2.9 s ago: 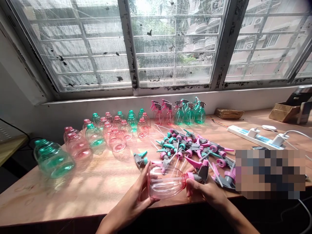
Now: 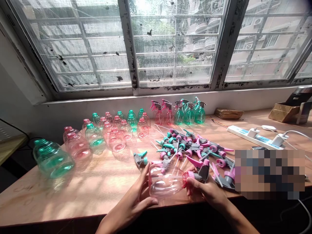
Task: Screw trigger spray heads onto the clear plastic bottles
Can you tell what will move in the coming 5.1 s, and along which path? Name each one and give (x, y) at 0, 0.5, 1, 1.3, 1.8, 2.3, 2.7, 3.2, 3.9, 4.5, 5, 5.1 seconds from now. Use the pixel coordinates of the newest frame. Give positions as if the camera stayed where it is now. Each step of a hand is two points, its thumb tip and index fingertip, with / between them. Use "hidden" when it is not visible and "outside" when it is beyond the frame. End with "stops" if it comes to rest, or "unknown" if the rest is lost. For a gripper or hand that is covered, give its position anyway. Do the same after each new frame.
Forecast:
right hand: (187, 177)/(187, 176) (187, 177)/(187, 175) (188, 178)/(187, 178) (187, 178)/(187, 179) (186, 178)/(186, 178) (187, 178)/(186, 181) (187, 178)/(186, 179) (187, 178)/(187, 178) (187, 178)/(187, 185) (188, 177)/(188, 177) stops

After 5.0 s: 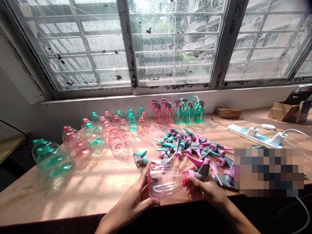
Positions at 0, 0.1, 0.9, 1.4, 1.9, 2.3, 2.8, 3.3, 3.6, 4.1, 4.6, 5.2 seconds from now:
right hand: (188, 176)/(187, 177) (188, 176)/(187, 177) (188, 177)/(187, 178) (188, 175)/(188, 187) (187, 176)/(188, 186) (188, 175)/(189, 191) (188, 175)/(188, 180) (188, 175)/(187, 184) (187, 176)/(187, 183) (188, 176)/(187, 178) (187, 175)/(187, 179) (187, 176)/(187, 176)

